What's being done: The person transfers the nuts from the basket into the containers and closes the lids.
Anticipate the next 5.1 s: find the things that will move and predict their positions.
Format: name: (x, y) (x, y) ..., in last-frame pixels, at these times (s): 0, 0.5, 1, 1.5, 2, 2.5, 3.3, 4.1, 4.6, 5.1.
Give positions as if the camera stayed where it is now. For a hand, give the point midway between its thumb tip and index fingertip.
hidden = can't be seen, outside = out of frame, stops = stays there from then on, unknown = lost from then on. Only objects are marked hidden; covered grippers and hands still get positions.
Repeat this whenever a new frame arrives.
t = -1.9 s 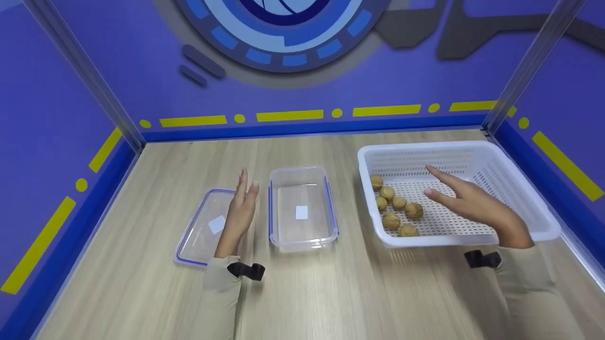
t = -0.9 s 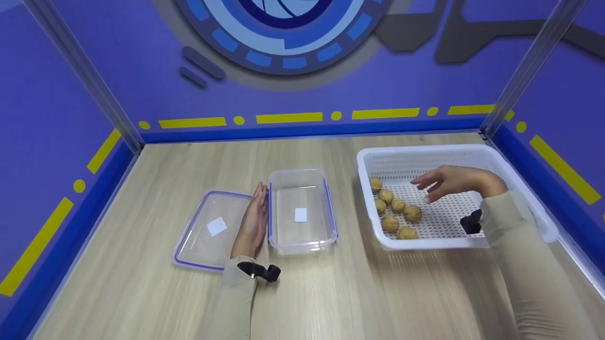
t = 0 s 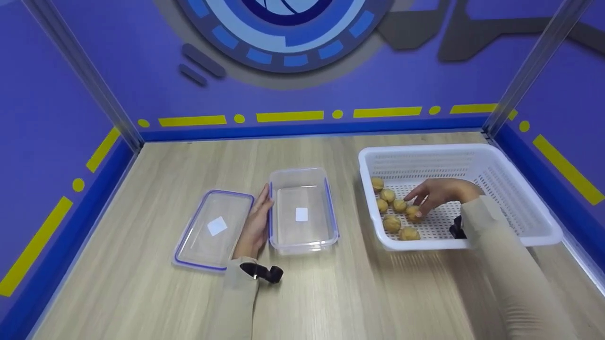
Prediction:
large brown walnut: (413, 213) (413, 213) (415, 214) (416, 213) (416, 209) (416, 203) (404, 187) (378, 174) (353, 167) (324, 164)
right hand: (413, 213) (416, 217) (417, 219) (419, 219) (417, 215) (418, 209) (407, 193) (379, 180) (355, 173) (328, 170)

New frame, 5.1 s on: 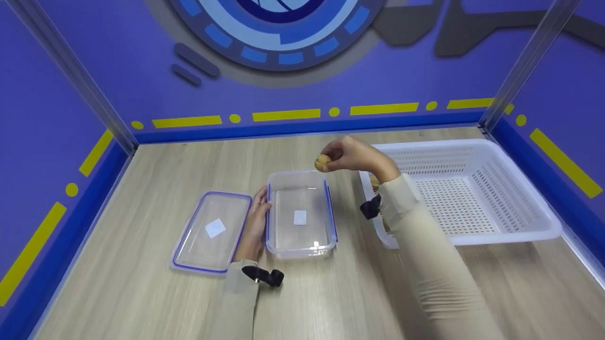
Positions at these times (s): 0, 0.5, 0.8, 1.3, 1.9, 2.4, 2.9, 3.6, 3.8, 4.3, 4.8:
large brown walnut: (322, 163) (302, 174) (295, 178) (286, 187) (286, 197) stops
right hand: (326, 169) (305, 180) (298, 183) (290, 191) (291, 200) (288, 199) (291, 198) (293, 185) (295, 181) (314, 178) (340, 174)

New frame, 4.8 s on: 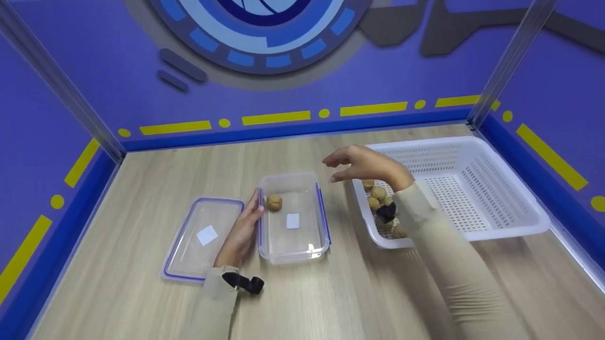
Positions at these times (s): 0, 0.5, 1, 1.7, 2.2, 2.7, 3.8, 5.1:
small tan walnut: (389, 201) (389, 201) (389, 201) (389, 201) (391, 203) (389, 204) (384, 190) (351, 171)
right hand: (330, 176) (365, 175) (386, 186) (393, 202) (395, 208) (393, 209) (389, 195) (354, 178)

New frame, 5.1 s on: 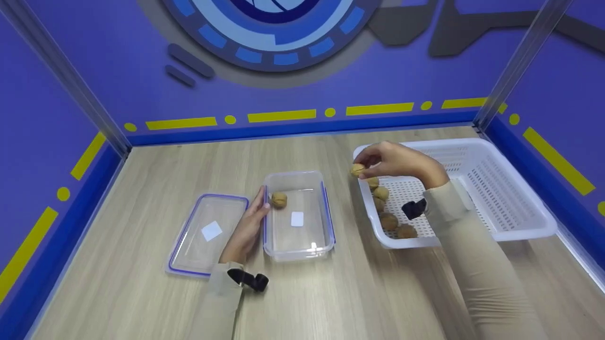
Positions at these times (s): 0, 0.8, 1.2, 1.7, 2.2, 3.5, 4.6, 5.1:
small tan walnut: (357, 170) (321, 167) (308, 167) (298, 172) (292, 180) (292, 196) stops
right hand: (360, 177) (325, 174) (312, 175) (302, 178) (294, 185) (304, 199) (295, 195) (293, 182)

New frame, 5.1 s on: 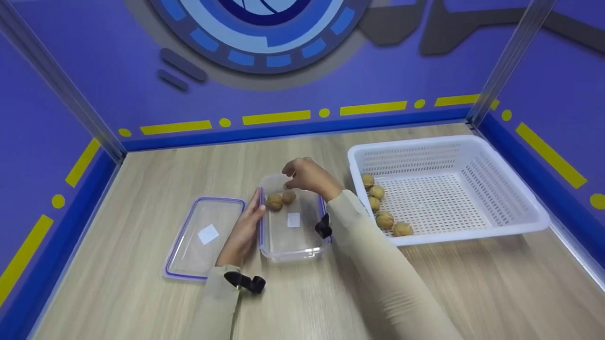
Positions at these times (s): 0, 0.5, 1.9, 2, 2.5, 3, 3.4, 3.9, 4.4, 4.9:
right hand: (288, 184) (295, 169) (364, 166) (367, 167) (375, 181) (378, 191) (380, 196) (381, 201) stops

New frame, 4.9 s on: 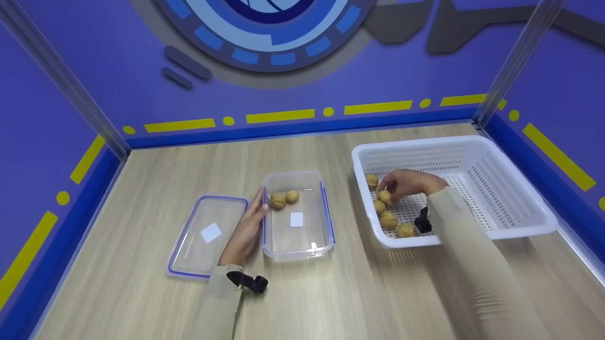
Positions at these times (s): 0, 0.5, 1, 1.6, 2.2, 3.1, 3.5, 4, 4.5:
round tan walnut: (385, 196) (385, 193) (385, 189) (379, 181) (370, 173) (338, 175) (324, 178) (307, 183) (295, 192)
right hand: (388, 203) (388, 200) (389, 194) (382, 188) (374, 180) (342, 181) (328, 184) (312, 189) (301, 196)

